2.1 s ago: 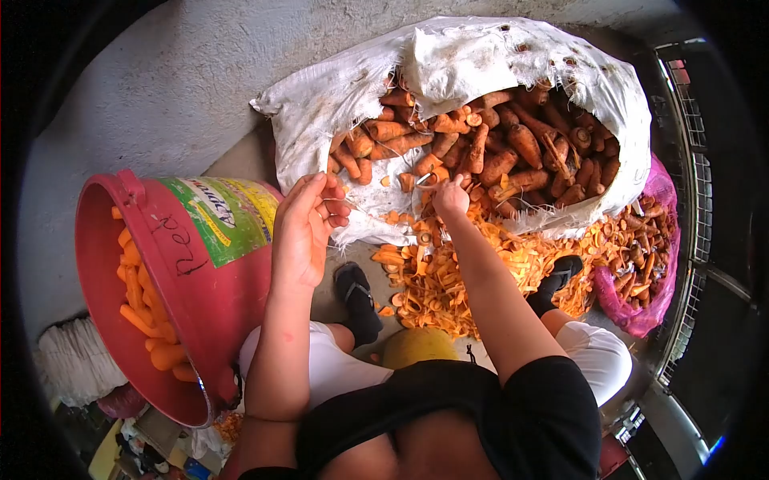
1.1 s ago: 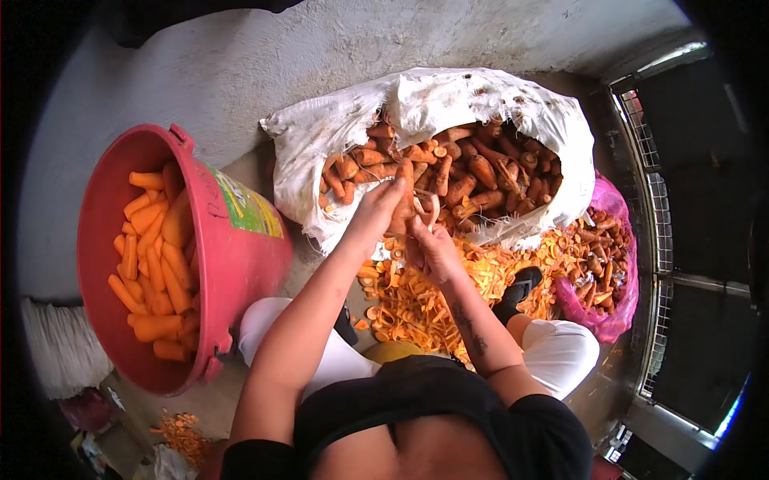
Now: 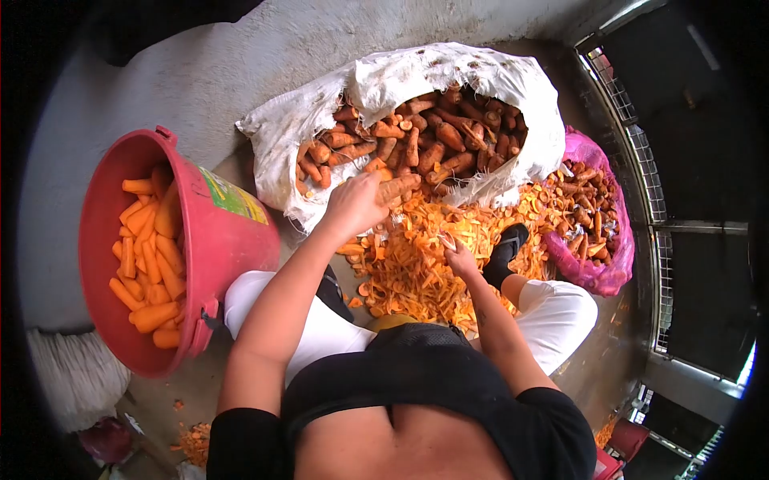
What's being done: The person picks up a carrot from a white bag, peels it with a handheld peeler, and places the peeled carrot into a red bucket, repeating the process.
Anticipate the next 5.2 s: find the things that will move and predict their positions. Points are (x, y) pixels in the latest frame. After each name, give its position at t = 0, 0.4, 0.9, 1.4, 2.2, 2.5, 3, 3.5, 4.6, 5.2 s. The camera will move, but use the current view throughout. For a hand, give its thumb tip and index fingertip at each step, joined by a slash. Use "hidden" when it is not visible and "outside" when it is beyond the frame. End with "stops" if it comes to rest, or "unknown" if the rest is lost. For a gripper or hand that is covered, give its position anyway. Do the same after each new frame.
large carrot: (394, 188) (395, 186) (389, 188) (390, 198) (369, 202) (375, 190) (399, 204) (426, 240) (420, 257) (431, 275)
Y-shaped handheld peeler: (447, 241) (466, 240) (440, 230) (441, 235) (462, 255) (469, 225) (479, 198) (451, 243) (443, 264) (464, 249)
pink-handled knife: hidden (455, 226) (423, 205) (429, 213) (443, 255) (446, 264) stops
left hand: (380, 206)/(376, 184) (384, 200)/(377, 182) (363, 197)/(367, 184) (374, 207)/(371, 195) (387, 204)/(376, 196) (368, 169)/(388, 179) (394, 176)/(424, 190) (420, 212)/(438, 221) (418, 230)/(432, 237) (430, 245)/(448, 263)
right hand: (446, 249)/(452, 243) (456, 238)/(450, 222) (427, 230)/(420, 222) (429, 234)/(428, 214) (460, 262)/(469, 265) (465, 232)/(473, 232) (493, 197)/(485, 188) (464, 207)/(472, 219) (453, 232)/(466, 244) (477, 221)/(491, 240)

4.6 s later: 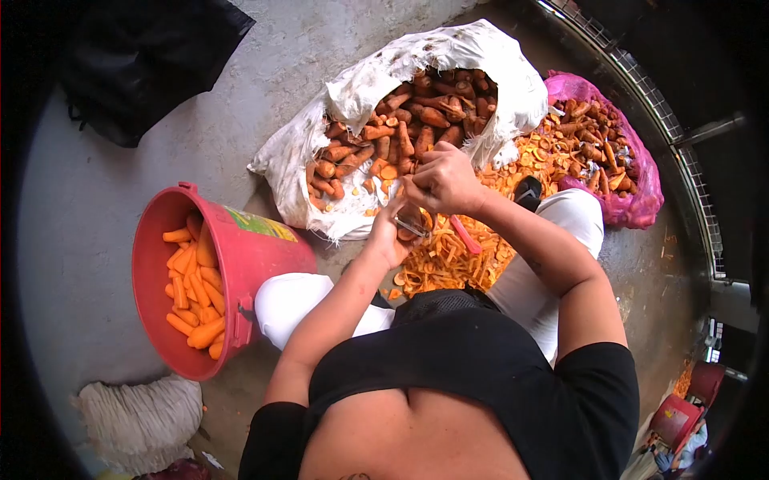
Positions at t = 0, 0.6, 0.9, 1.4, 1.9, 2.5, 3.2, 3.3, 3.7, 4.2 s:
large carrot: (408, 221) (412, 229) (415, 224) (412, 228) (415, 220) (406, 227) (423, 225) (427, 223) (400, 222) (409, 225)
Y-shaped handheld peeler: (412, 214) (425, 195) (432, 185) (422, 221) (454, 149) (422, 223) (442, 169) (449, 164) (421, 213) (421, 221)
left hand: (398, 198)/(415, 201) (403, 203)/(425, 215) (406, 200)/(426, 212) (399, 202)/(422, 206) (407, 199)/(436, 201) (397, 201)/(415, 200) (413, 206)/(437, 212) (416, 203)/(443, 208) (395, 194)/(413, 197) (400, 198)/(420, 197)
right hand: (410, 183)/(429, 191) (427, 167)/(449, 180) (437, 156)/(443, 167) (418, 189)/(435, 196) (462, 130)/(474, 149) (421, 188)/(439, 199) (446, 146)/(460, 157) (451, 137)/(462, 148) (424, 172)/(437, 185) (426, 183)/(440, 196)

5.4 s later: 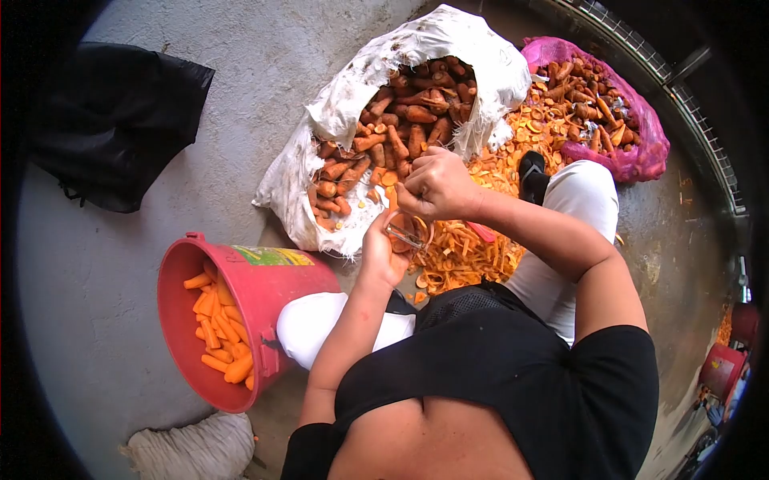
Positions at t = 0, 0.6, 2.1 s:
Y-shaped handheld peeler: (408, 228) (419, 155) (409, 229)
right hand: (403, 188)/(426, 197) (424, 128)/(432, 144) (404, 187)/(427, 196)

